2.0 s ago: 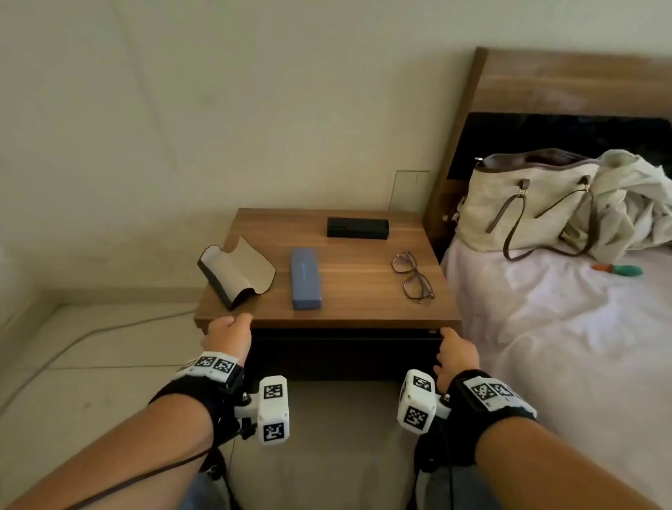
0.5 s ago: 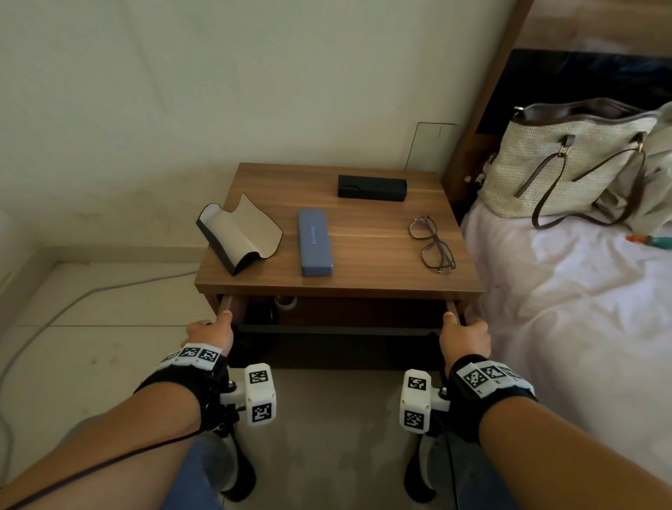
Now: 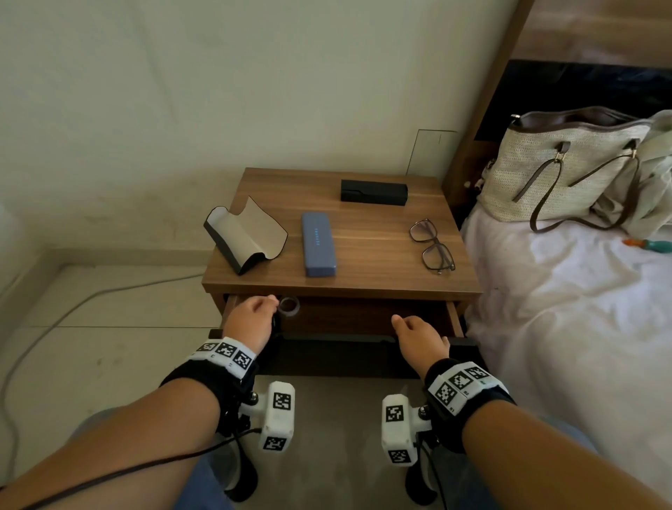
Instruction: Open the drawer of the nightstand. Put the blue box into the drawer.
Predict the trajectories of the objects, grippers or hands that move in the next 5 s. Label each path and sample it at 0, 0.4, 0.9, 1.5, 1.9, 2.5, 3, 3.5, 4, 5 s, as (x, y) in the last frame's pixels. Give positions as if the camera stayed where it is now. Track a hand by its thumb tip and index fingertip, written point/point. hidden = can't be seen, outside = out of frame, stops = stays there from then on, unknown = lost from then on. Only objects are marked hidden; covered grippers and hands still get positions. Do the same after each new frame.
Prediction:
wooden drawer with black front: (340, 336) (340, 340) (342, 356) (343, 362) (343, 371) stops
blue box: (318, 244) (318, 244) (318, 244) (318, 244) (318, 244) (318, 244) (321, 245) (335, 255) (346, 289) (359, 333)
left hand: (271, 294)/(278, 304) (288, 319)/(294, 338) (283, 358)/(288, 375) (281, 373)/(283, 390) (300, 309)/(300, 316) (311, 244)/(296, 239) (316, 252)/(308, 245) (331, 269)/(319, 256) (349, 295)/(330, 285) (331, 320)/(326, 321)
right hand: (397, 315)/(394, 330) (397, 327)/(396, 340) (403, 348)/(403, 370) (406, 361)/(406, 383) (386, 313)/(387, 330) (345, 242)/(340, 254) (330, 257)/(331, 253) (338, 267)/(348, 259) (360, 300)/(366, 292) (390, 330)/(396, 335)

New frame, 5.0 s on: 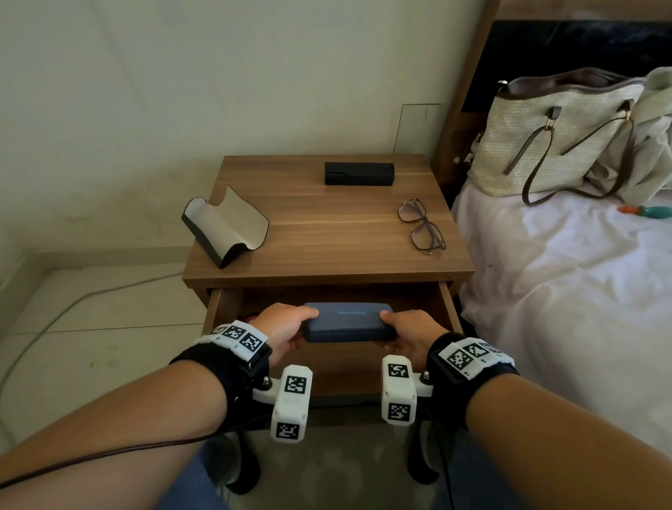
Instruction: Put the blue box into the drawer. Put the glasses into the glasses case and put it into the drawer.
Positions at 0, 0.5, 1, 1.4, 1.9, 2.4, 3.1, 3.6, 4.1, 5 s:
blue box: (349, 321) (356, 310) (362, 309) stops
black glasses case with beige lining: (225, 226) (225, 226) (225, 226) (225, 226) (225, 226) (225, 226) (225, 226) (225, 224) (241, 216) (338, 201)
left hand: (318, 310)/(313, 310) (325, 306)/(318, 301) (331, 301)/(331, 301) (335, 302)/(333, 305) (335, 297)/(331, 302) (317, 295)/(319, 301) (226, 222)/(222, 234) (218, 233)/(203, 239) (229, 217)/(227, 226) (322, 194)/(318, 196)
right hand: (380, 316)/(387, 320) (377, 303)/(384, 309) (389, 301)/(392, 310) (390, 298)/(391, 309) (390, 295)/(390, 307) (357, 292)/(356, 300) (269, 224)/(274, 229) (252, 224)/(257, 222) (279, 224)/(271, 220) (391, 199)/(385, 202)

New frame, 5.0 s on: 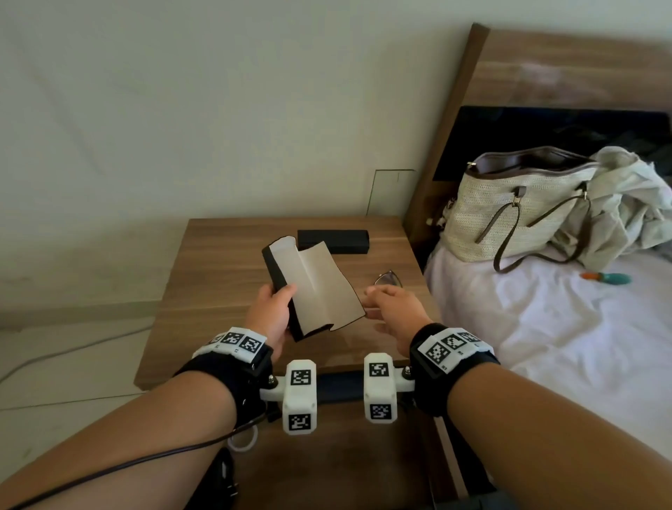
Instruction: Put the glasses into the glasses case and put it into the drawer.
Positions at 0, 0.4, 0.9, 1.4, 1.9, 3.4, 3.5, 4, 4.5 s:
black glasses case with beige lining: (312, 288) (321, 296) (328, 303) (324, 305) (322, 320) (316, 343) (312, 342) (298, 343) (286, 349)
pair of glasses: (388, 282) (388, 282) (394, 301) (376, 283) (338, 310) (300, 341) (294, 341) (288, 340) (281, 326)
left hand: (295, 286)/(290, 282) (304, 292)/(302, 289) (313, 299)/(310, 295) (316, 304)/(309, 295) (320, 322)/(308, 309) (294, 345)/(302, 331) (289, 346)/(296, 331) (282, 347)/(286, 332) (287, 350)/(289, 338)
right hand: (368, 289)/(361, 290) (406, 287)/(404, 290) (401, 293)/(397, 301) (380, 278)/(379, 284) (342, 301)/(343, 307) (364, 333)/(360, 343) (363, 335)/(356, 344) (336, 338)/(329, 323) (305, 367)/(307, 326)

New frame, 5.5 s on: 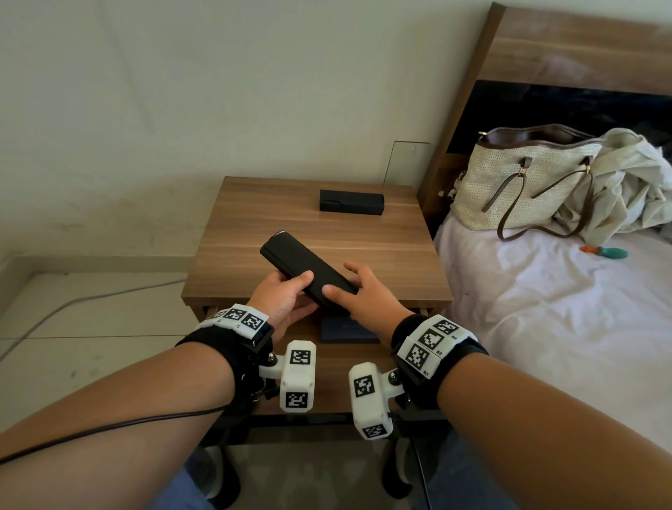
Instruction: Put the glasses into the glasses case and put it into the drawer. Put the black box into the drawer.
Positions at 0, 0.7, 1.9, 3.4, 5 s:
black glasses case with beige lining: (309, 271) (314, 289) (348, 353) (355, 362) (355, 363)
left hand: (311, 273)/(311, 268) (282, 267)/(272, 262) (312, 338)/(317, 348) (325, 338)/(324, 348) (323, 192)/(320, 189)
right hand: (322, 289)/(343, 260) (350, 295)/(350, 282) (380, 335)/(384, 338) (383, 327)/(381, 346) (388, 197)/(388, 201)

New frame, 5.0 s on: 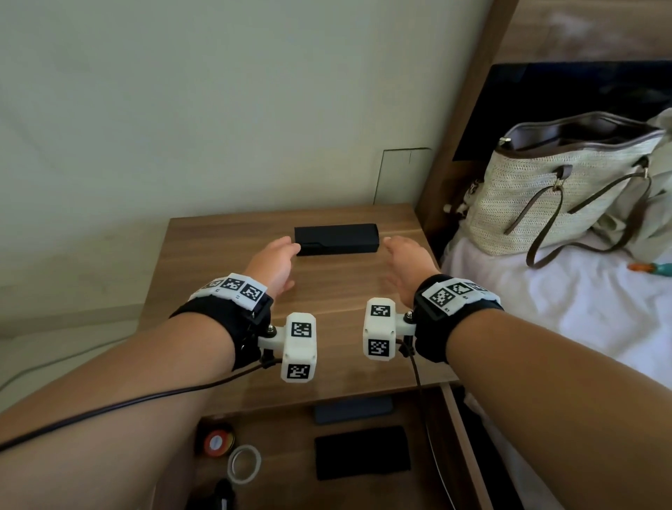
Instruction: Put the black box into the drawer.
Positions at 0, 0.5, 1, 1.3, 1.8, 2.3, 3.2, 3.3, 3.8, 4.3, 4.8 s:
wooden drawer with black front: (310, 454) (310, 454) (310, 454) (310, 454) (310, 454) (310, 454) (310, 454) (310, 454) (310, 454) (310, 454) (323, 482)
black box: (336, 239) (337, 239) (337, 243) (347, 264) (375, 353) (371, 469) outside outside outside outside outside
left hand: (294, 245)/(292, 235) (300, 232)/(296, 234) (300, 236)/(296, 238) (308, 254)/(304, 260) (327, 349)/(311, 331) (318, 456)/(308, 427) (329, 460)/(316, 477) (331, 460)/(319, 479) (338, 457)/(321, 475) (324, 464)/(322, 493) outside
right hand: (384, 242)/(384, 241) (377, 232)/(379, 238) (378, 225)/(376, 239) (402, 243)/(385, 254) (441, 317)/(426, 322) (420, 421)/(420, 439) (397, 454)/(398, 459) (398, 453)/(399, 457) (393, 448)/(398, 459) (387, 449)/(382, 462) outside

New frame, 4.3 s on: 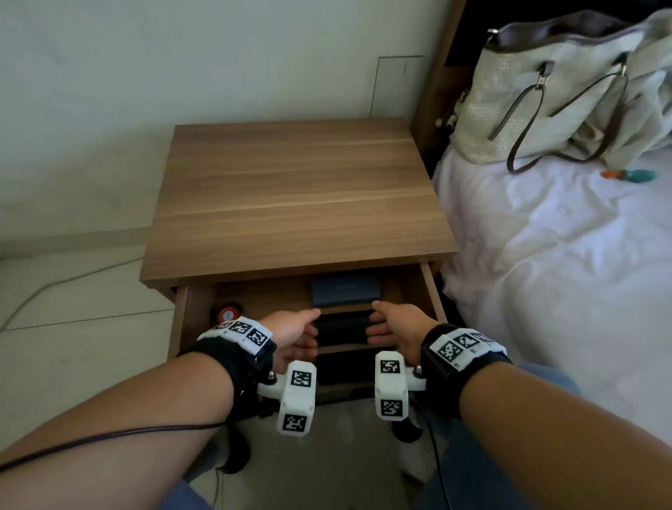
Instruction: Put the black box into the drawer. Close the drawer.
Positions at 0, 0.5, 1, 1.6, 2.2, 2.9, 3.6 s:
wooden drawer with black front: (328, 349) (321, 339) (318, 336) (317, 316) (318, 303) (316, 292) (313, 286)
left hand: (320, 311)/(319, 335) (310, 345)/(315, 372) (306, 362)/(313, 401) (296, 335)/(312, 362) (282, 301)/(270, 309) (272, 263)/(270, 282) (271, 263)/(270, 271)
right hand: (372, 302)/(368, 320) (351, 340)/(343, 360) (346, 363)/(338, 402) (348, 341)/(344, 368) (351, 303)/(353, 323) (351, 256)/(347, 286) (351, 252)/(342, 274)

